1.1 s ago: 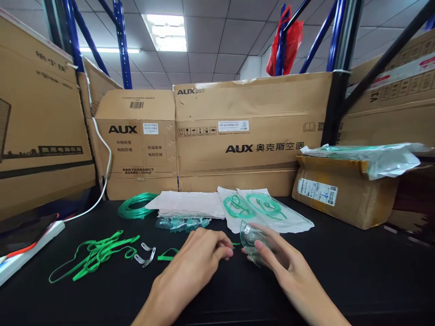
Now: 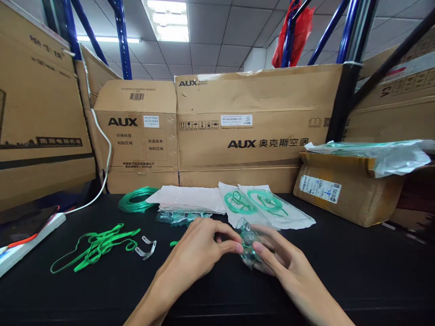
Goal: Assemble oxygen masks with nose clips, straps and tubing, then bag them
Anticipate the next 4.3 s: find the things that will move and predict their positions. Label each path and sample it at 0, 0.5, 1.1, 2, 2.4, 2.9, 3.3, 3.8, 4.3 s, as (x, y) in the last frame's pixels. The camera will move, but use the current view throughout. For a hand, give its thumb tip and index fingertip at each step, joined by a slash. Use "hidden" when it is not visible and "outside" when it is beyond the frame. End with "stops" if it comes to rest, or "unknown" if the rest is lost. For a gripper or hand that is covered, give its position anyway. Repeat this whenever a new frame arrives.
clear green oxygen mask: (249, 245) (247, 249) (250, 243) (259, 241) (256, 242) (242, 237) (250, 247) (259, 247) (263, 249)
green elastic strap: (175, 244) (179, 243) (235, 249) (242, 249) (244, 246) (251, 237) (260, 252) (239, 265) (238, 272)
left hand: (243, 247)/(245, 247) (247, 251)/(245, 247) (258, 263)/(255, 247) (251, 254)/(264, 245) (249, 252)/(258, 242) (236, 242)/(241, 233) (251, 257)/(255, 245) (231, 224)/(229, 228) (234, 238)/(236, 243)
right hand: (255, 239)/(247, 228) (250, 247)/(249, 245) (253, 246)/(248, 249) (265, 247)/(260, 252) (273, 245)/(267, 247) (285, 234)/(280, 239) (254, 248)/(254, 222) (262, 252)/(255, 233) (263, 257)/(259, 241)

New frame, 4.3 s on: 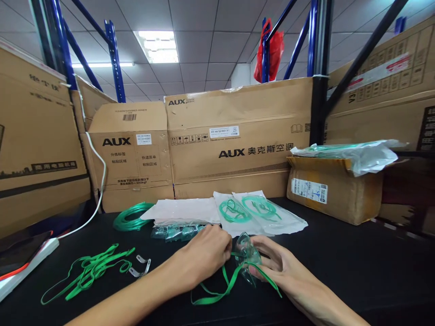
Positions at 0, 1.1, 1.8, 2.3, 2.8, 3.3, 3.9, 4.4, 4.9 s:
clear green oxygen mask: (248, 257) (239, 239) (236, 252) (235, 254) (234, 255) (236, 268) (239, 270) (237, 262) (226, 256)
green elastic strap: (230, 283) (204, 285) (213, 257) (216, 256) (221, 264) (217, 282) (225, 259) (225, 255) (228, 247)
left hand: (225, 249)/(227, 254) (197, 203)/(206, 201) (216, 234)/(221, 236) (215, 237)/(221, 242) (220, 241)/(227, 246) (225, 247)/(230, 262) (239, 265)/(242, 255) (235, 262)/(239, 253) (225, 256)/(229, 246)
right hand: (246, 266)/(245, 250) (240, 242)/(241, 231) (231, 254)/(235, 245) (231, 258)/(233, 246) (234, 266)/(232, 250) (234, 252)/(230, 249) (240, 257)/(237, 259) (242, 253)/(241, 258) (254, 247)/(253, 248)

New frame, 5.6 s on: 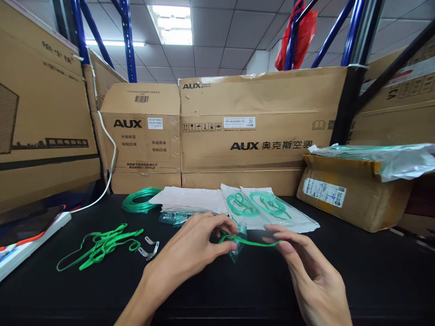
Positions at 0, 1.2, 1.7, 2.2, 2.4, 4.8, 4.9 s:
clear green oxygen mask: (235, 243) (267, 240) (265, 244) (285, 232) (276, 231) hidden hidden
green elastic strap: (248, 242) (262, 271) (246, 270) (235, 240) (227, 241) hidden hidden
left hand: (237, 246)/(237, 237) (259, 260)/(256, 247) (251, 254)/(257, 257) (213, 243)/(212, 244) (194, 242)/(196, 243) (144, 197)/(145, 195) (145, 198)/(145, 196)
right hand: (281, 239)/(272, 236) (259, 243)/(260, 226) (253, 258)/(257, 231) (278, 229)/(282, 216) (271, 230)/(272, 218) unknown

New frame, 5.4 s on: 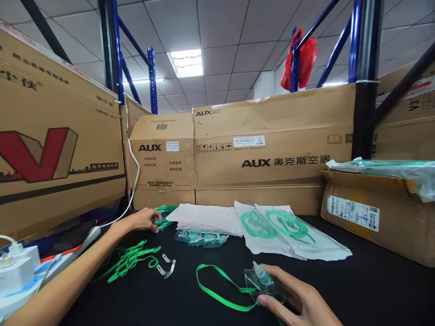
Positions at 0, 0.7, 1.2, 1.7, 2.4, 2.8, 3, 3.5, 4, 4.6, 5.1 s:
clear green oxygen mask: hidden (262, 284) (286, 271) (291, 264) (313, 268) (313, 268) (313, 268) (313, 268) (313, 268) (321, 262) (335, 233)
green elastic strap: hidden (225, 288) (248, 289) (265, 275) (292, 266) (292, 266) (292, 266) (292, 266) (292, 266) (289, 283) (350, 263)
coiled green oxygen tubing: (163, 215) (138, 179) (211, 199) (233, 301) (231, 302) (233, 300) (231, 300) (221, 293) (223, 289) (226, 287) (228, 287)
left hand: (161, 223)/(162, 220) (144, 177)/(140, 179) (200, 208)/(202, 209) (196, 319)/(218, 295) (190, 320)/(209, 318) (197, 323)/outside (196, 313)/outside (212, 303)/(216, 313) (218, 315)/(224, 312) (225, 314)/(231, 307) (230, 312)/(234, 302)

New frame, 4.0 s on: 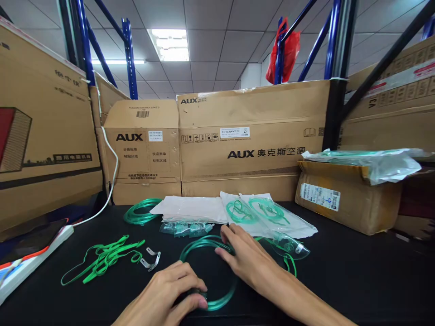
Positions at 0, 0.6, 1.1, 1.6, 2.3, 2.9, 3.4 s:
clear green oxygen mask: (290, 245) (295, 239) (307, 213) (303, 214) (266, 241) (266, 236) (255, 267)
green elastic strap: (277, 251) (268, 260) (319, 238) (312, 256) (261, 267) (287, 283) hidden
coiled green oxygen tubing: (208, 273) (211, 270) (213, 270) (215, 269) stops
left hand: (203, 296)/(209, 293) (210, 294)/(216, 287) (215, 292)/(219, 282) (223, 284)/(225, 279) (224, 279)/(231, 275) (224, 280)/(232, 278) (221, 274)/(228, 269)
right hand: (224, 246)/(221, 241) (287, 233)/(290, 235) (304, 200)/(297, 203) (290, 201)/(287, 196) (252, 243)/(251, 233) (256, 234)/(253, 225) (252, 281)/(242, 264)

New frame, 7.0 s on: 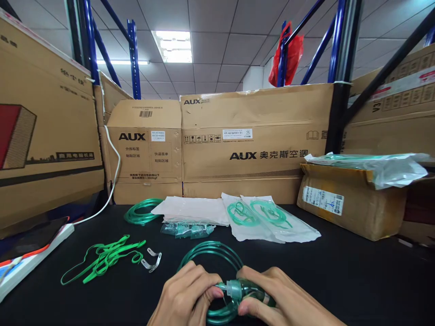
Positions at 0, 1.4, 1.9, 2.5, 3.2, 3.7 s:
left hand: (215, 283)/(223, 287) (216, 284)/(224, 279) (216, 289)/(222, 293) (219, 285)/(225, 293) (219, 294)/(226, 297) (218, 287)/(227, 290)
right hand: (237, 303)/(240, 304) (239, 295)/(240, 294) (242, 304)/(240, 309) (245, 306)/(237, 274) unknown

